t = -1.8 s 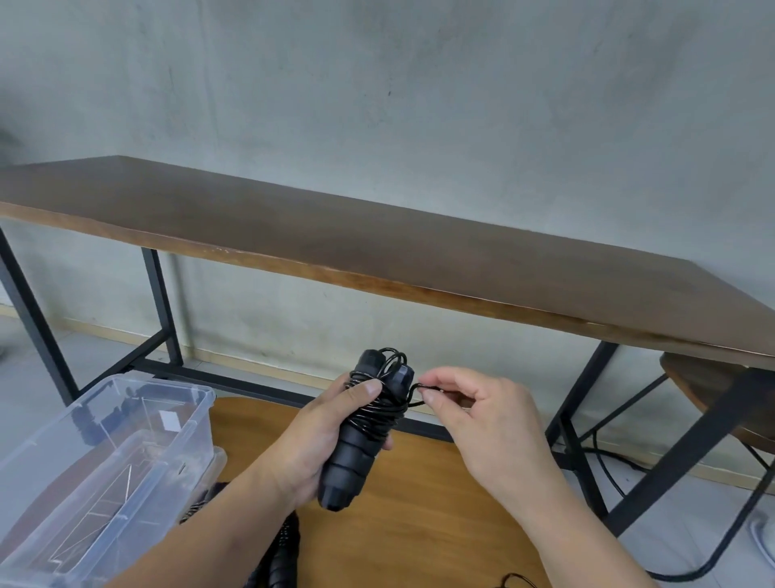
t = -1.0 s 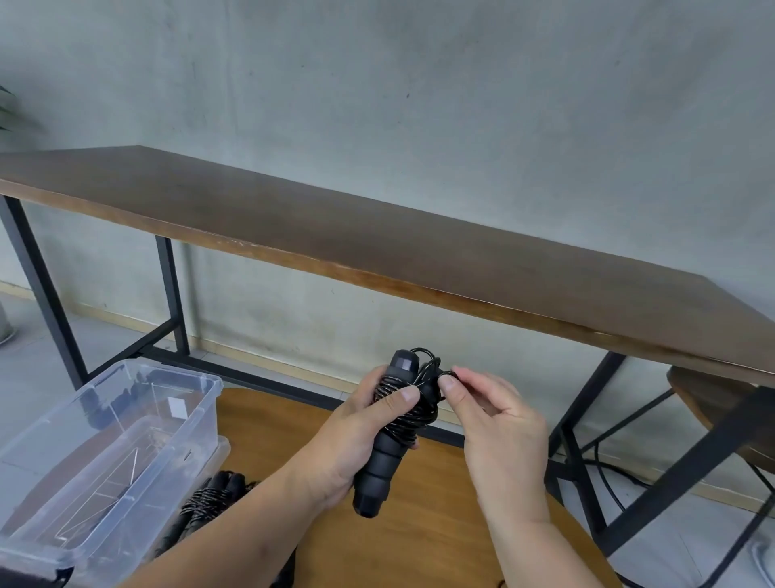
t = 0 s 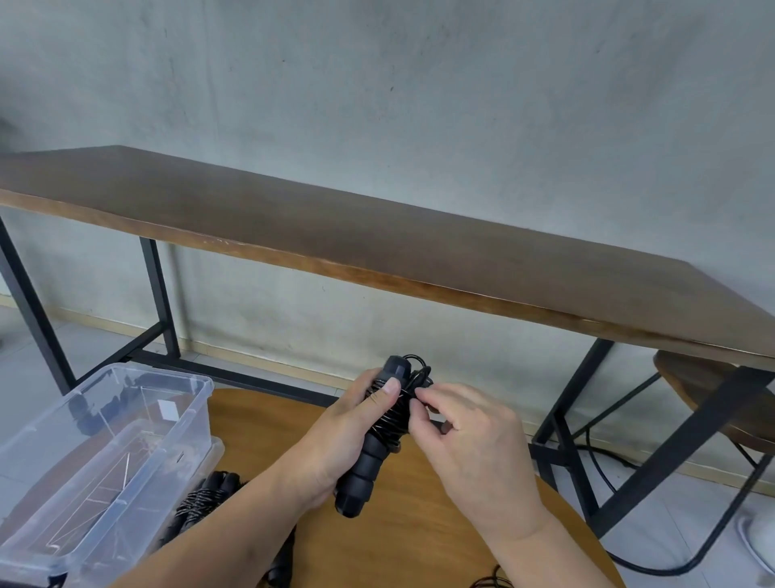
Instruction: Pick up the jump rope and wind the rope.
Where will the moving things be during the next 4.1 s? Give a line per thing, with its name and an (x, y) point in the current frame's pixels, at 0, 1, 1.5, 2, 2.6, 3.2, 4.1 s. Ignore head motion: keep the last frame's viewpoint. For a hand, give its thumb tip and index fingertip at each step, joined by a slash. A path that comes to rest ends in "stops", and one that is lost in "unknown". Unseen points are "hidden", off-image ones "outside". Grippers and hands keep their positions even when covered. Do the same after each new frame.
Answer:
black jump rope with foam handles: (381, 433) (389, 428) (390, 423) (383, 409) (392, 438) (395, 489) outside
left hand: (399, 382)/(416, 381) (410, 380)/(419, 385) (412, 378)/(415, 369) (403, 352)/(410, 369) (380, 356)/(390, 392) (374, 427)/(377, 429) (268, 527)/(274, 523)
right hand: (419, 400)/(419, 401) (417, 406)/(412, 411) (419, 420)/(419, 396) (421, 428)/(421, 415) (415, 395)/(395, 423) (406, 442)/(373, 456) (285, 560)/(294, 570)

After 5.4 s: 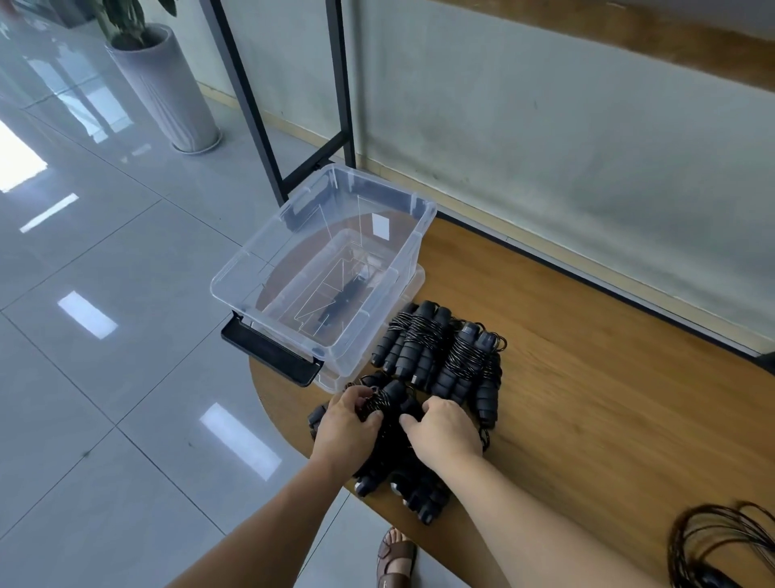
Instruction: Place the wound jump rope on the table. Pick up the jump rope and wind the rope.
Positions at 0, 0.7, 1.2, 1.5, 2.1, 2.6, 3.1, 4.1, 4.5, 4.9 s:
black jump rope with foam handles: (719, 564) (719, 564) (719, 564) outside outside outside outside outside outside outside
left hand: (380, 406)/(372, 384) (552, 399)/(553, 430) outside (765, 575)/(748, 569) outside outside outside outside outside outside
right hand: (406, 407)/(426, 401) (561, 398)/(546, 433) outside outside outside outside outside outside outside outside

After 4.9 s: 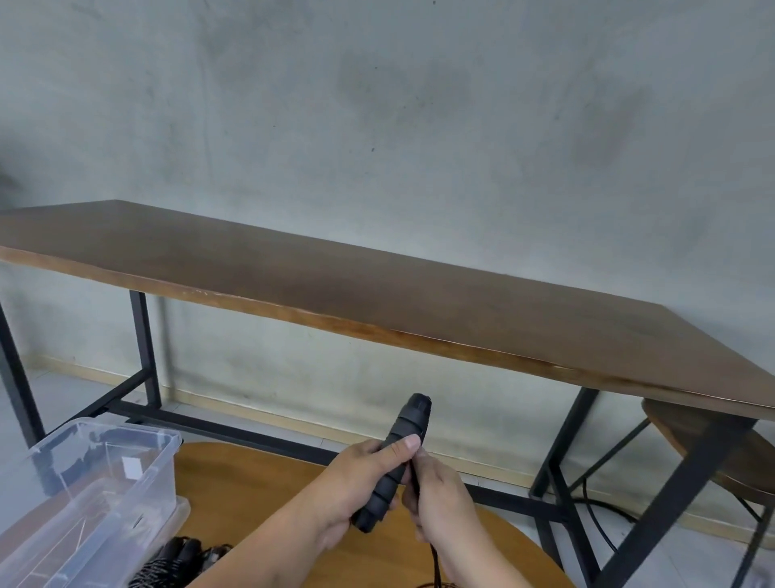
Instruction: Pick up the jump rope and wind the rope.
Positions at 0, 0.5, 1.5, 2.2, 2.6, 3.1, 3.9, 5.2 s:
black jump rope with foam handles: (394, 463) (403, 467) (430, 503) (392, 482) (400, 483) (399, 501) (409, 511) (388, 503)
left hand: (420, 438)/(411, 471) (433, 454)/(434, 478) (444, 556)/(445, 495) (398, 520)/(393, 481) (399, 513)/(392, 483) (395, 502)/(396, 476) (395, 529)/(413, 474) (375, 495)/(377, 467)
right hand: (421, 442)/(405, 483) (414, 473)/(411, 522) (422, 464)/(430, 464) (401, 502)/(392, 540) (407, 513)/(401, 546) (409, 518)/(416, 527) (416, 469)/(408, 472) (384, 510)/(394, 530)

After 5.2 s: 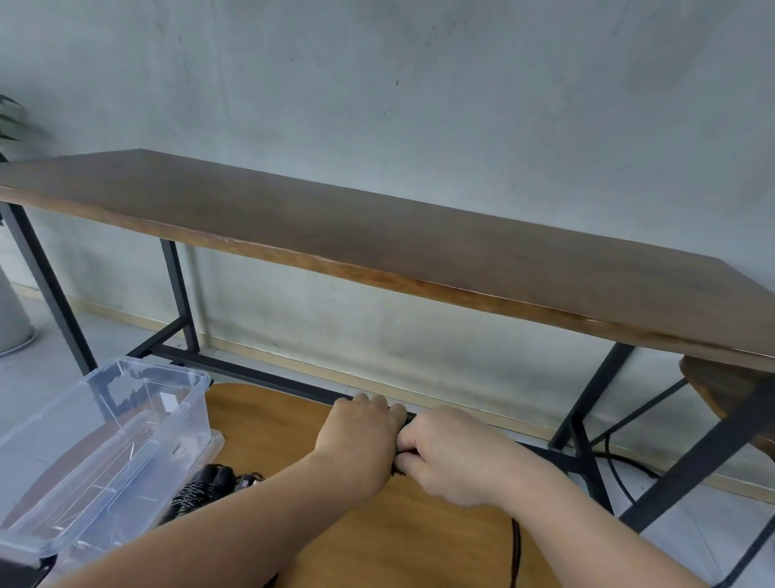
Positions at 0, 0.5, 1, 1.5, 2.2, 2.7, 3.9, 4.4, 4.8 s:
black jump rope with foam handles: (401, 445) (419, 482) (433, 477) (424, 423) (412, 440) (431, 475) (407, 429) (420, 459) (423, 453)
left hand: (388, 436)/(392, 411) (428, 534)/(435, 424) (441, 510)/(452, 393) (423, 431)/(432, 399) (380, 427)/(390, 411) (420, 478)/(439, 418) (419, 444)/(408, 389) (423, 477)/(434, 438) (430, 492)/(439, 454)
right hand: (395, 451)/(405, 470) (397, 459)/(410, 448) (414, 431)/(408, 441) (425, 440)/(417, 453) (415, 473)/(426, 488) (410, 459)/(423, 442) (428, 460)/(451, 487) (435, 470)/(447, 448) (438, 424)/(445, 427)

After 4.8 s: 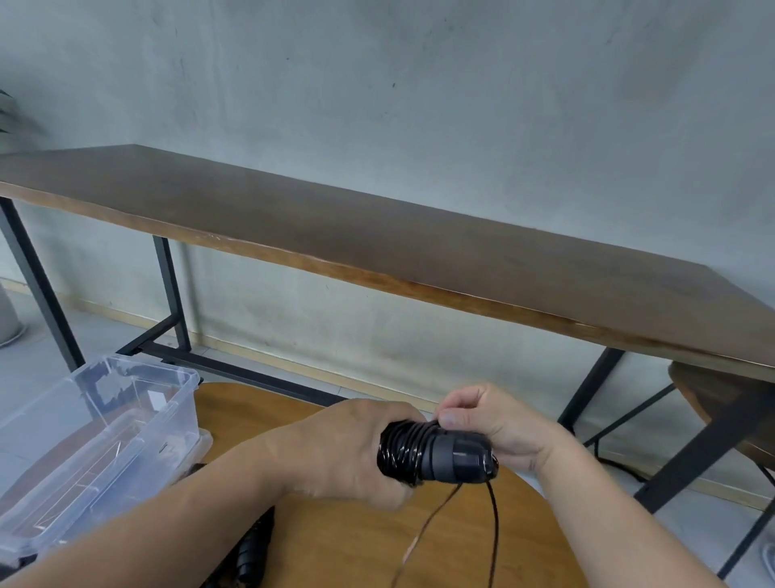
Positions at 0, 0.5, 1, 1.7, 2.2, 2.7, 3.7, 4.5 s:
black jump rope with foam handles: (408, 452) (385, 414) (386, 433) (383, 439) (383, 458) (390, 446) (375, 443) (389, 486)
left hand: (414, 491)/(423, 454) (421, 445)/(422, 387) (395, 442)/(401, 390) (382, 441)/(395, 396) (417, 473)/(402, 434) (429, 470)/(428, 415) (393, 462)/(401, 392) (410, 522)/(415, 474)
right hand: (424, 424)/(431, 426) (413, 411)/(404, 435) (396, 452)/(398, 493) (396, 449)/(408, 456) (390, 458)/(395, 439) (411, 418)/(415, 421) (386, 481)/(384, 506) (416, 450)/(418, 446)

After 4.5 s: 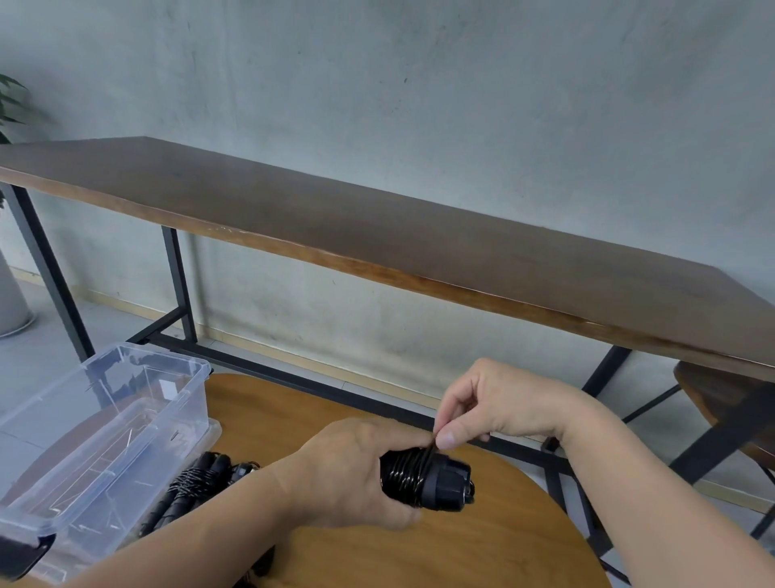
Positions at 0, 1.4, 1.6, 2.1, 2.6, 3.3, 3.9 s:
black jump rope with foam handles: (404, 475) (379, 435) (376, 437) (375, 433) (377, 438) stops
left hand: (425, 511)/(430, 465) (410, 407)/(401, 404) (401, 402)/(399, 403) (406, 407)/(390, 400) (412, 413)/(401, 396) (415, 404)/(407, 392) (391, 390)/(401, 401)
right hand: (432, 441)/(433, 437) (410, 425)/(404, 431) (420, 416)/(409, 411) (413, 428)/(409, 411) (427, 418)/(421, 405) (421, 419)/(423, 407) (440, 410)/(440, 405)

